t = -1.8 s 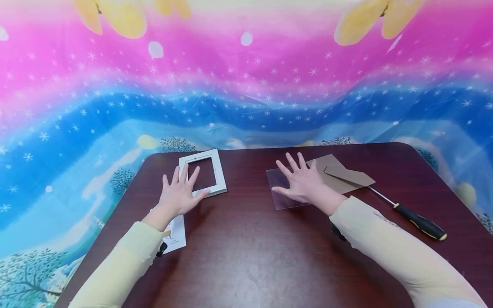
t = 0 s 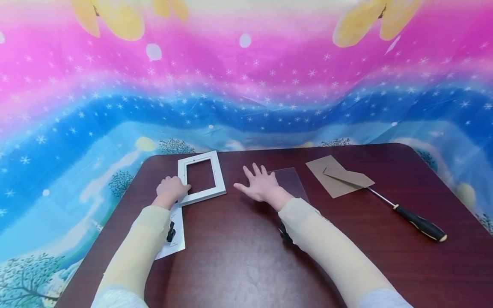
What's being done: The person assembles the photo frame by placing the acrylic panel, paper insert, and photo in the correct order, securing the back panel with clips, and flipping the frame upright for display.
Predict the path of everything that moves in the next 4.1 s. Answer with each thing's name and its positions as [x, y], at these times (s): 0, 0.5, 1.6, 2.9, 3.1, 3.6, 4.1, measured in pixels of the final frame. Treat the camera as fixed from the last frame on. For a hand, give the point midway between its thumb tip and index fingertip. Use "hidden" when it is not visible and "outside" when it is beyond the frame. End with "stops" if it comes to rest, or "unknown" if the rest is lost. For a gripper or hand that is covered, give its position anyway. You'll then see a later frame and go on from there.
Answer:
white photo frame: [201, 175] [200, 176] [201, 175] [224, 172] [229, 172] [251, 179] [270, 188]
left hand: [186, 189] [187, 190] [185, 187] [205, 180] [211, 182] [230, 186] [247, 188]

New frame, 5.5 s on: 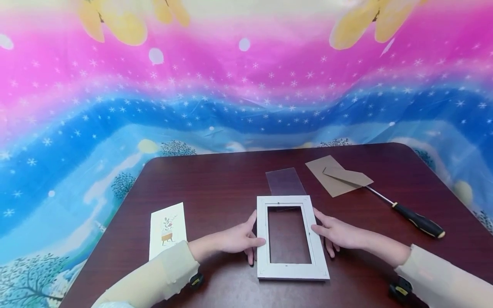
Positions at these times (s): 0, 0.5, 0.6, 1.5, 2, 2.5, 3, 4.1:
left hand: [264, 225] [264, 229] [264, 229] [263, 233] [261, 220] [268, 208] stops
right hand: [311, 217] [311, 219] [311, 220] [311, 223] [312, 222] [311, 220] [310, 216] [296, 165]

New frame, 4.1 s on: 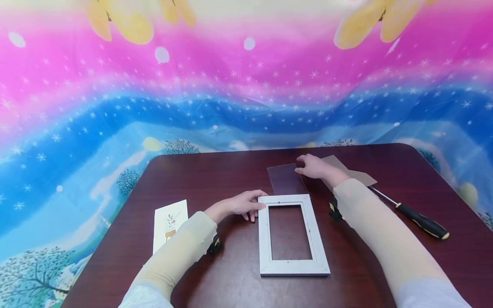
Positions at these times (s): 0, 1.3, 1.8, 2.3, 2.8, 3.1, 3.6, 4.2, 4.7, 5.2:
clear acrylic panel: [287, 181] [287, 182] [287, 181] [287, 178] [287, 176] [288, 174] [298, 163] [307, 167] [310, 175] [313, 191]
right hand: [299, 165] [290, 170] [289, 168] [295, 162] [297, 167] [298, 164] [311, 151] [319, 156] [322, 163] [323, 176]

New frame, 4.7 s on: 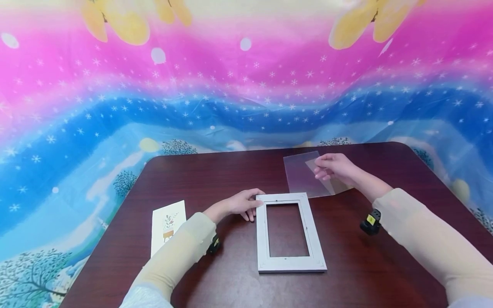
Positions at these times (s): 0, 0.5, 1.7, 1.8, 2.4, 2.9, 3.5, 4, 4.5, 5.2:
clear acrylic panel: [307, 175] [310, 190] [295, 225] [294, 226] [288, 227] stops
right hand: [318, 162] [319, 175] [304, 208] [303, 208] [298, 210] [297, 213] [301, 212] stops

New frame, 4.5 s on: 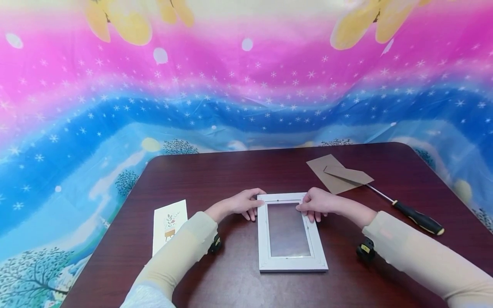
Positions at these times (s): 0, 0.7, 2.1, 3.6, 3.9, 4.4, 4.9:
right hand: [305, 213] [305, 213] [307, 215] [307, 211] [308, 201] [305, 192] [304, 195]

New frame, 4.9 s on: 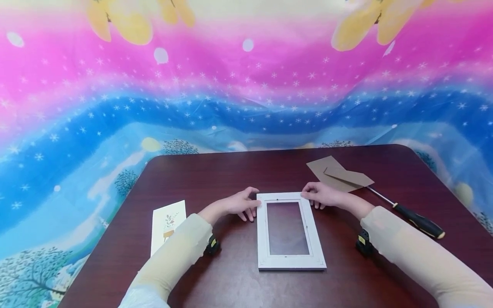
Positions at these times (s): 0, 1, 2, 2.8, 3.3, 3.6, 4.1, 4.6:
left hand: [263, 198] [158, 196] [166, 203] [164, 208] [166, 210] [169, 209] [171, 209] [167, 211]

